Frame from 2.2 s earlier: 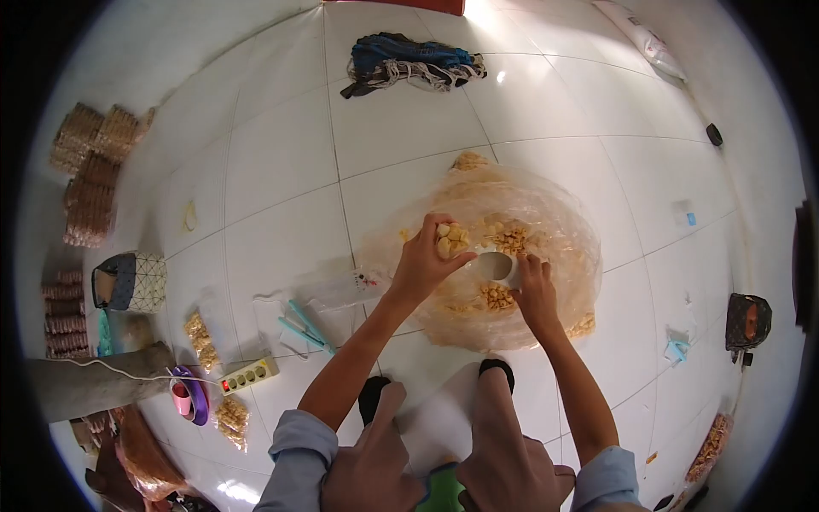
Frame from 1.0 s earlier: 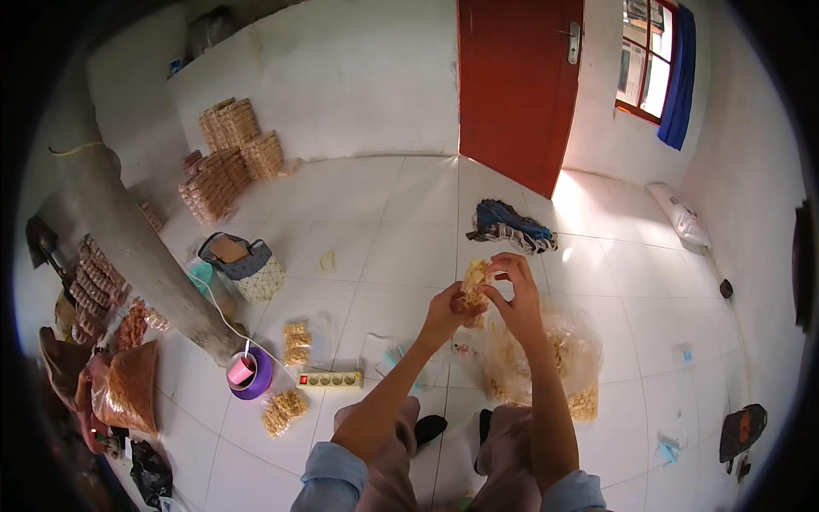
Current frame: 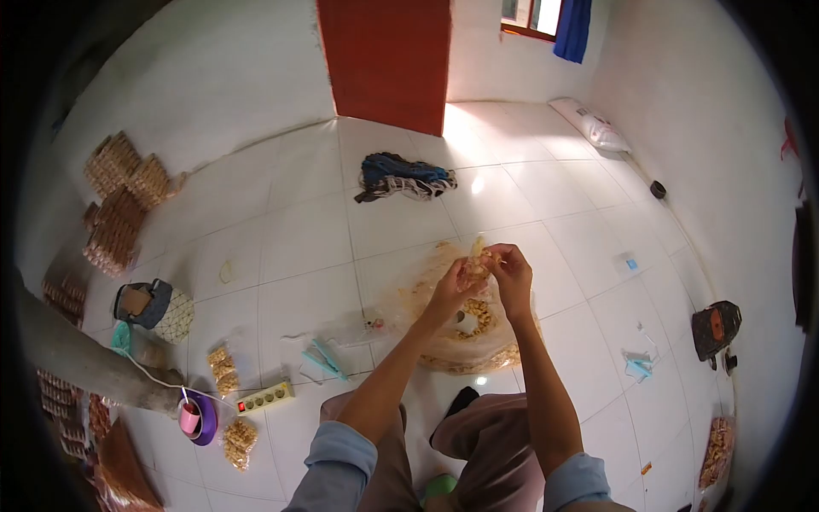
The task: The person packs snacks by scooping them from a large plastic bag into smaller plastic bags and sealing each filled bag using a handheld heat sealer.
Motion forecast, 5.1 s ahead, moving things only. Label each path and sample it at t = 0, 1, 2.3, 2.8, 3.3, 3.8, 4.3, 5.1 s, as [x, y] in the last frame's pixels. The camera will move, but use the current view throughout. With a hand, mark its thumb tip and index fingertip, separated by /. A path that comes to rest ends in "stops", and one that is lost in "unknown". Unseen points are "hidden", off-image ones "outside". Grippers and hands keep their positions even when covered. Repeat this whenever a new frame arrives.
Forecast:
small clear snack bag: [476, 268] [480, 309] [455, 281] [288, 313] [220, 350] [212, 354] [251, 355] [278, 370]
left hand: [485, 282]/[476, 258] [476, 280]/[478, 288] [446, 253]/[449, 248] [260, 298]/[267, 293] [199, 337]/[205, 331] [204, 350]/[202, 340] [245, 353]/[243, 347] [274, 367]/[273, 364]
right hand: [484, 258]/[490, 250] [490, 286]/[487, 290] [465, 246]/[463, 246] [283, 277]/[285, 271] [207, 320]/[210, 316] [199, 319]/[201, 315] [321, 360]/[329, 354] [324, 366]/[327, 357]

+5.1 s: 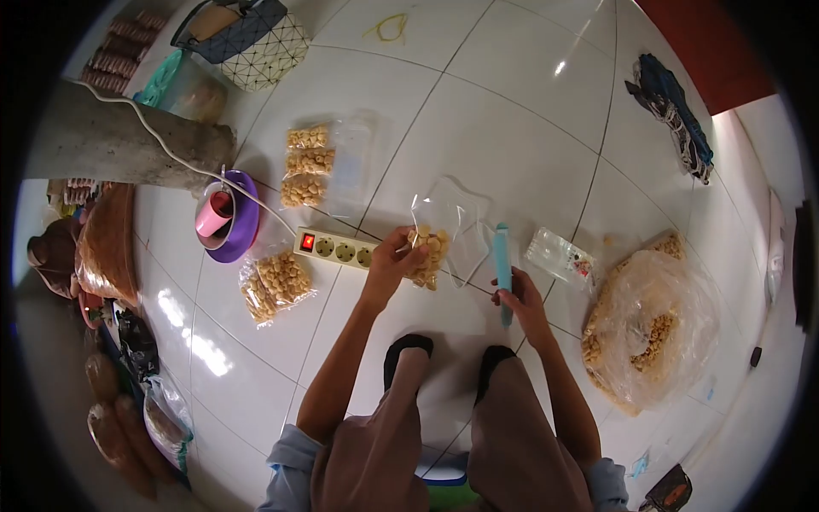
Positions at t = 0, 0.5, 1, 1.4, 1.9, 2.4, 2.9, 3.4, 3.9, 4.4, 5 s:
small clear snack bag: [429, 253] [441, 266] [449, 274] [450, 276] [450, 278] [449, 277] [445, 273] [440, 266] [438, 267] [260, 307] [289, 279]
light blue handheld heat sealer: [503, 270] [505, 269] [492, 269] [492, 268] [493, 268] [491, 265] [498, 262] [502, 252] [490, 265] stops
left hand: [424, 247]/[422, 232] [447, 259]/[447, 244] [461, 277]/[459, 257] [461, 279]/[460, 258] [463, 280]/[460, 263] [460, 279]/[459, 260] [453, 274]/[450, 256] [446, 255]/[442, 246] [430, 273]/[428, 260] [185, 358]/[197, 337] [260, 303]/[247, 295]
right hand: [500, 289]/[505, 268] [508, 289]/[510, 267] [495, 289]/[500, 265] [497, 285]/[500, 268] [497, 284]/[501, 270] [496, 283]/[501, 267] [499, 281]/[509, 260] [494, 267]/[518, 253] [458, 234]/[459, 227] [198, 332]/[214, 308] [269, 301]/[276, 281]

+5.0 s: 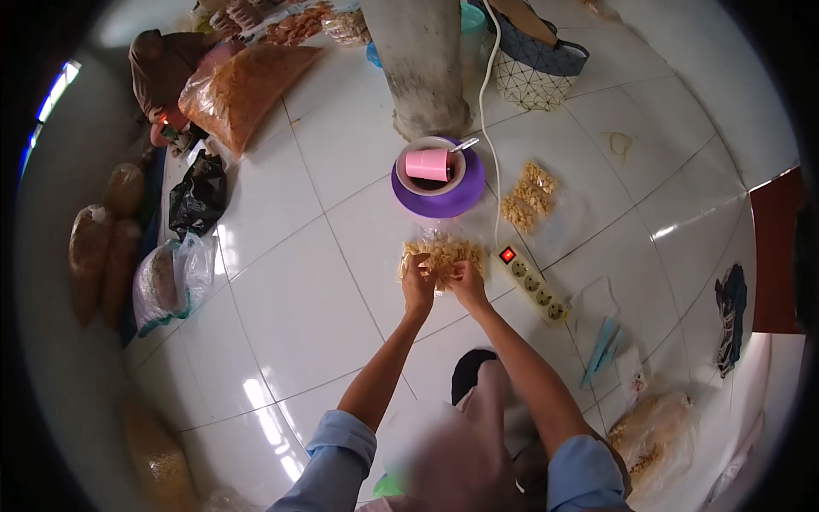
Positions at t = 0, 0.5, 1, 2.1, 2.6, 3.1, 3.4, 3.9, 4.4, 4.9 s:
small clear snack bag: [442, 264] [458, 263] stops
white power plug with cord: hidden hidden [630, 346] [575, 302] [560, 314] [554, 312] [557, 312] stops
left hand: [436, 270]/[426, 254] [456, 278]/[443, 255] [608, 330]/[611, 312] [575, 304]/[579, 291] [558, 315]/[568, 295] [550, 315]/[563, 291] [550, 318]/[564, 294] [550, 319]/[561, 294] [615, 380]/[633, 369] [673, 464]/[680, 460]
right hand: [441, 273]/[456, 261] [510, 285]/[511, 275] [632, 358]/[631, 350] [574, 308]/[579, 303] [561, 315]/[566, 309] [554, 314]/[559, 306] [557, 313]/[563, 306] [556, 317]/[565, 305] [615, 414]/[614, 410] [657, 479]/[657, 476]

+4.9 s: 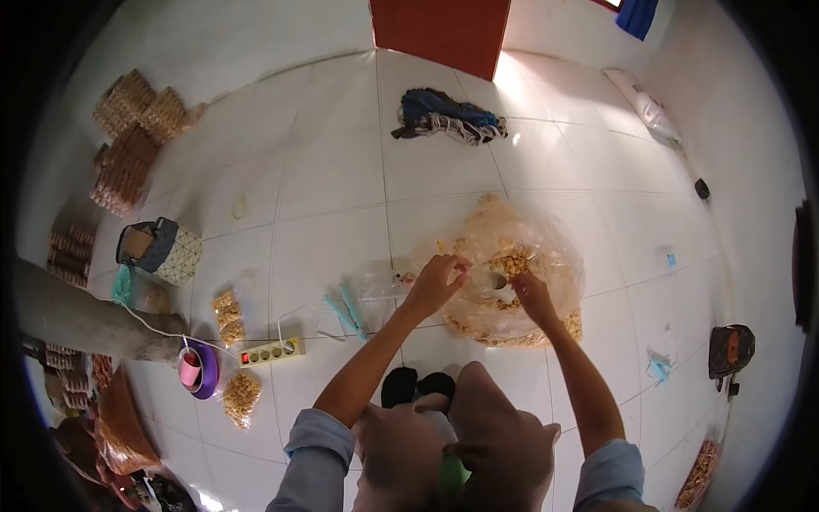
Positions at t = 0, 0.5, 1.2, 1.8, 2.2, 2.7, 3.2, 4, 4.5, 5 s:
pack of empty clear plastic bags: [389, 280] [390, 283] [400, 280] [396, 258] [396, 257] [405, 256] stops
small clear snack bag: hidden hidden hidden hidden [380, 287] [363, 259] [429, 244] [414, 283] [404, 293] [448, 284]
left hand: [464, 277]/[467, 264] [402, 295]/[401, 286] [384, 289]/[368, 277] [381, 280]/[375, 275] [380, 283]/[372, 282] [359, 265]/[348, 258] [423, 238]/[406, 201] [413, 290]/[397, 288] [381, 291]/[379, 283] [425, 289]/[412, 218]
right hand: [513, 282]/[510, 281] [424, 299]/[417, 289] [423, 280]/[426, 262] [396, 282]/[389, 264] [392, 290]/[387, 271] [395, 256]/[395, 255] [458, 225]/[460, 223] [463, 260]/[442, 253] [479, 280]/[459, 261] [507, 273]/[494, 262]

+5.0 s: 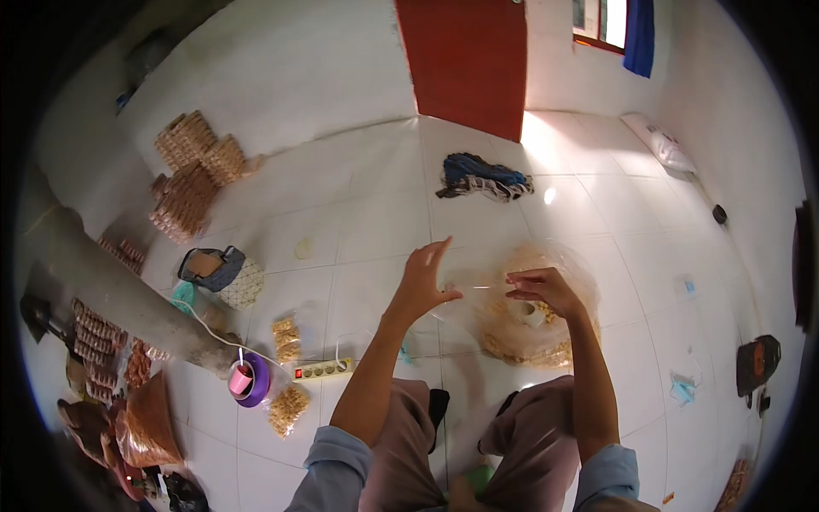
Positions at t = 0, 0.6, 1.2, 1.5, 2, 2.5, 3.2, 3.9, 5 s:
white scoop cup: [529, 312] [529, 312] [525, 311] [540, 308] [512, 327] [541, 292] [540, 271] [534, 260] [521, 304]
small clear snack bag: [479, 292] [541, 288] [510, 315] [486, 321] [483, 316] [500, 282] [512, 278] [513, 277] [491, 285]
left hand: [462, 289]/[453, 240] [532, 299]/[532, 282] [508, 321]/[509, 315] [485, 328]/[488, 321] [487, 324]/[484, 313] [506, 291]/[502, 269] [516, 289]/[515, 267] [518, 287]/[512, 266] [502, 291]/[493, 278]
right hand: [520, 281]/[511, 276] [558, 288]/[549, 286] [531, 323]/[533, 305] [546, 310]/[541, 299] [518, 331]/[509, 321] [553, 304]/[549, 281] [557, 280]/[547, 255] [553, 263]/[539, 241] [526, 311]/[525, 291]

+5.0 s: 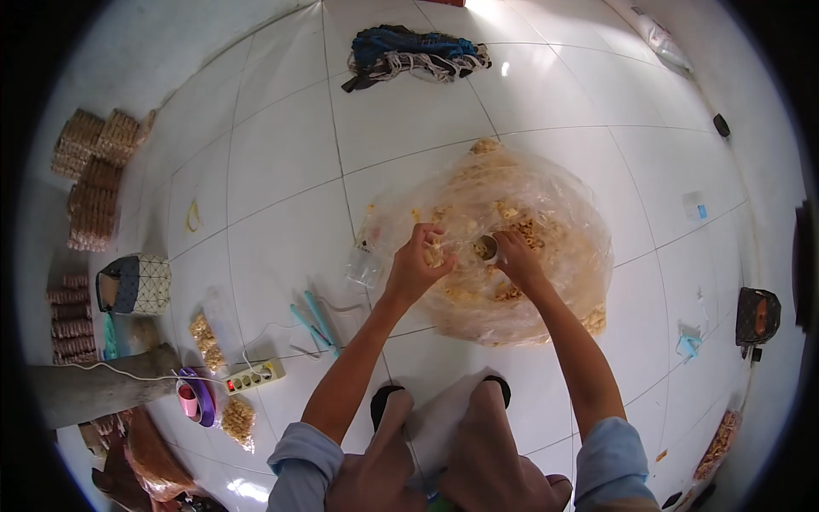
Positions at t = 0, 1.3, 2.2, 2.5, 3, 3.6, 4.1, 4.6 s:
white scoop cup: [489, 248] [518, 229] [505, 256] [500, 266] stops
small clear snack bag: [434, 250] [475, 247] [451, 233] [444, 239] [511, 269] [511, 266] [536, 284] [548, 285]
left hand: [455, 258]/[436, 234] [488, 274]/[475, 225] [467, 259]/[443, 215] [470, 278]/[436, 214] [529, 309]/[491, 224] [533, 298]/[509, 241] [550, 259]/[542, 247] [554, 243]/[553, 228]
right hand: [498, 263]/[495, 233] [564, 241]/[544, 205] [515, 279]/[522, 250] [516, 231]/[523, 190] [539, 283]/[561, 244] [528, 252]/[531, 243] [559, 248]/[561, 237] [571, 236]/[575, 230]

